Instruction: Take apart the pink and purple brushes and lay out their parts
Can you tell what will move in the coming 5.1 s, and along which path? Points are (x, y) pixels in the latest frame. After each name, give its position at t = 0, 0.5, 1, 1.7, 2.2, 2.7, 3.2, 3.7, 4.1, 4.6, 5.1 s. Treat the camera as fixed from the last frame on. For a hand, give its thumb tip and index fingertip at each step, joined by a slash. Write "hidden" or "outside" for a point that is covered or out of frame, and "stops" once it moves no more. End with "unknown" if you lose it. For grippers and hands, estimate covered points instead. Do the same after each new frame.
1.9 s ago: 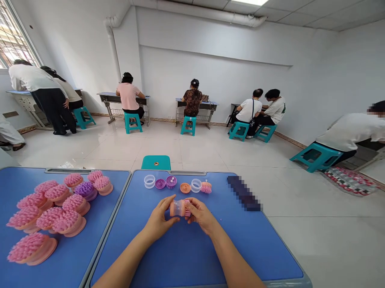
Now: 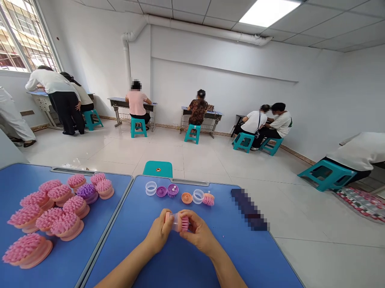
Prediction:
pink bristle brush head: (184, 223) (185, 220) (185, 221) (187, 215) (185, 212) (165, 209) (172, 204) (173, 201) stops
clear plastic brush cylinder: (176, 222) (177, 220) (175, 221) (158, 203) (163, 209) (168, 231) (170, 233) (172, 229) (172, 227) (172, 217) (184, 214)
peach brush lid: (168, 219) (170, 221) (168, 220) (153, 208) (157, 214) (162, 232) (165, 233) (165, 230) (165, 229) (166, 217) (177, 215)
left hand: (172, 214)/(173, 221) (176, 221)/(175, 218) (169, 210)/(170, 222) (152, 195)/(159, 206) (158, 200)/(165, 210) (167, 216)/(174, 229) (169, 217)/(174, 232) (169, 216)/(176, 228) (169, 214)/(176, 227) (170, 212)/(172, 215) (178, 228)/(177, 205)
right hand: (179, 235)/(180, 220) (184, 219)/(180, 216) (182, 233)/(182, 219) (185, 219)/(184, 206) (181, 217)/(184, 208) (164, 215)/(162, 200) (169, 209)/(172, 204) (173, 206)/(173, 201) (172, 208)/(172, 201) (183, 204)/(176, 211) (186, 206)/(182, 216)

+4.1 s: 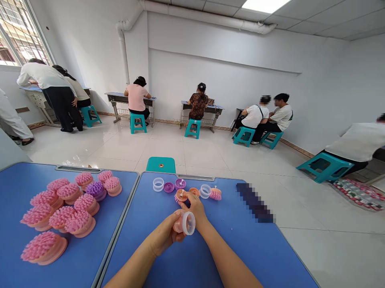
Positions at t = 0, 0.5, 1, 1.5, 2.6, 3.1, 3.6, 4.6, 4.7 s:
clear plastic brush cylinder: (188, 223) (185, 213) (196, 209) (196, 214) (190, 214) (192, 214) (168, 212) (168, 197) (168, 197)
peach brush lid: (178, 224) (177, 212) (187, 210) (188, 215) (182, 213) (175, 211) (153, 198) (155, 199) (159, 203)
left hand: (181, 210)/(188, 222) (182, 208)/(183, 210) (189, 222)/(187, 200) (192, 225)/(188, 207) (183, 208)/(185, 214) (176, 200)/(175, 216) (148, 190)/(155, 197) (154, 190)/(160, 195) (162, 192)/(165, 196)
right hand: (181, 203)/(180, 196) (194, 200)/(186, 206) (197, 202)/(192, 211) (197, 205)/(193, 217) (193, 224)/(190, 209) (198, 221)/(185, 204) (166, 220)/(163, 201) (168, 217)/(161, 211) (170, 215)/(161, 209)

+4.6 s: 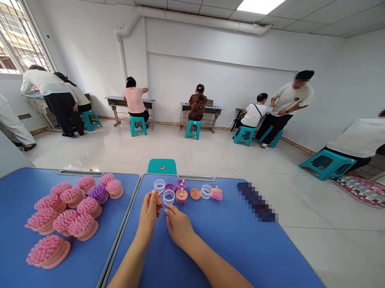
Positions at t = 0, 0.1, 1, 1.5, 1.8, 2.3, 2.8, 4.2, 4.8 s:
peach brush lid: (156, 201) (161, 205) (170, 212) (152, 198) (155, 199) stops
pink bristle brush head: (45, 249) (45, 249) (45, 249) (45, 249) (45, 249) (45, 249) (42, 260) (197, 215) (209, 218)
peach brush lid: (58, 255) (58, 255) (58, 255) (58, 255) (58, 255) (58, 255) hidden (190, 224) (195, 220)
left hand: (155, 192)/(161, 197) (163, 193)/(166, 197) (177, 217)/(171, 196) (156, 203)/(152, 193) (158, 204)/(154, 191) (153, 209)/(152, 196) (67, 246)/(54, 237) (196, 228)/(194, 210) (199, 230)/(197, 207)
right hand: (170, 219)/(163, 212) (172, 216)/(163, 210) (172, 208)/(170, 210) (168, 220)/(165, 219) (167, 224)/(162, 225) (165, 227)/(162, 227) (165, 229)/(162, 231) (205, 206)/(192, 207) (206, 223)/(203, 211)

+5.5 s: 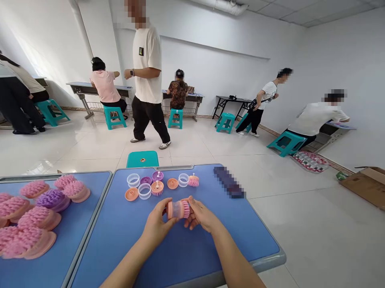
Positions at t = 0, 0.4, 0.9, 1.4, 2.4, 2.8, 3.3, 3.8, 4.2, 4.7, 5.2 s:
pink bristle brush head: (185, 209) (187, 209) (184, 208) (183, 210) (196, 193) (195, 198) (194, 194) (187, 196) (190, 197) stops
left hand: (175, 217)/(172, 200) (176, 218)/(174, 203) (175, 212)/(171, 207) (174, 211)/(171, 209) (170, 203)/(169, 212) (171, 205)/(170, 212) (171, 205)/(170, 211) (175, 214)/(171, 205) (180, 222)/(175, 202) (171, 208)/(171, 213) (169, 203)/(170, 213)
right hand: (188, 195)/(178, 205) (184, 202)/(178, 207) (183, 215)/(180, 198) (181, 215)/(179, 204) (196, 194)/(198, 185) (196, 199)/(195, 185) (194, 198)/(196, 192) (191, 198)/(189, 198) (182, 204)/(178, 210) (176, 224)/(174, 206) (179, 217)/(176, 202)

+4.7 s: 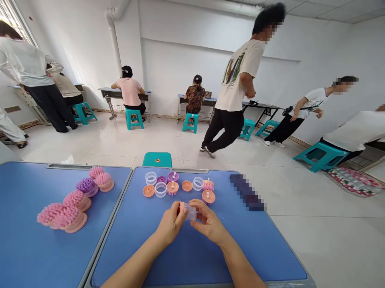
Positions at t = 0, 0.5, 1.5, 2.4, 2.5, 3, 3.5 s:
clear plastic brush cylinder: (191, 213) (191, 209) (190, 198) (196, 197) (197, 197) (201, 196) (203, 198)
left hand: (186, 207)/(186, 213) (185, 202)/(185, 213) (184, 201)/(184, 201) (186, 205)/(184, 199) stops
right hand: (191, 223)/(190, 206) (194, 217)/(191, 202) (191, 201)/(190, 193) (196, 202)/(195, 196) (197, 202)/(195, 198) (202, 202)/(198, 199) (189, 215)/(184, 205)

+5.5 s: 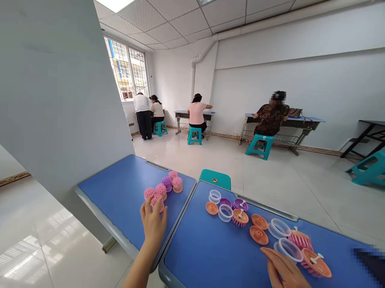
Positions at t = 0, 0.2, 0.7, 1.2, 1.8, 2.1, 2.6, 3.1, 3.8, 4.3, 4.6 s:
pink brush with clear body: (158, 204) (158, 202) (157, 207) (195, 218) (280, 252) (278, 255) (259, 247) (265, 252) (263, 249) (262, 253) (260, 254)
left hand: (164, 205)/(164, 198) (160, 205)/(156, 196) (160, 207)/(156, 201) (198, 226)/(188, 205) (281, 271)/(266, 224) (276, 282)/(261, 224) (245, 250)/(250, 240) (254, 259)/(259, 242) (255, 247)/(252, 246) (254, 244)/(251, 251) (248, 234)/(246, 258)

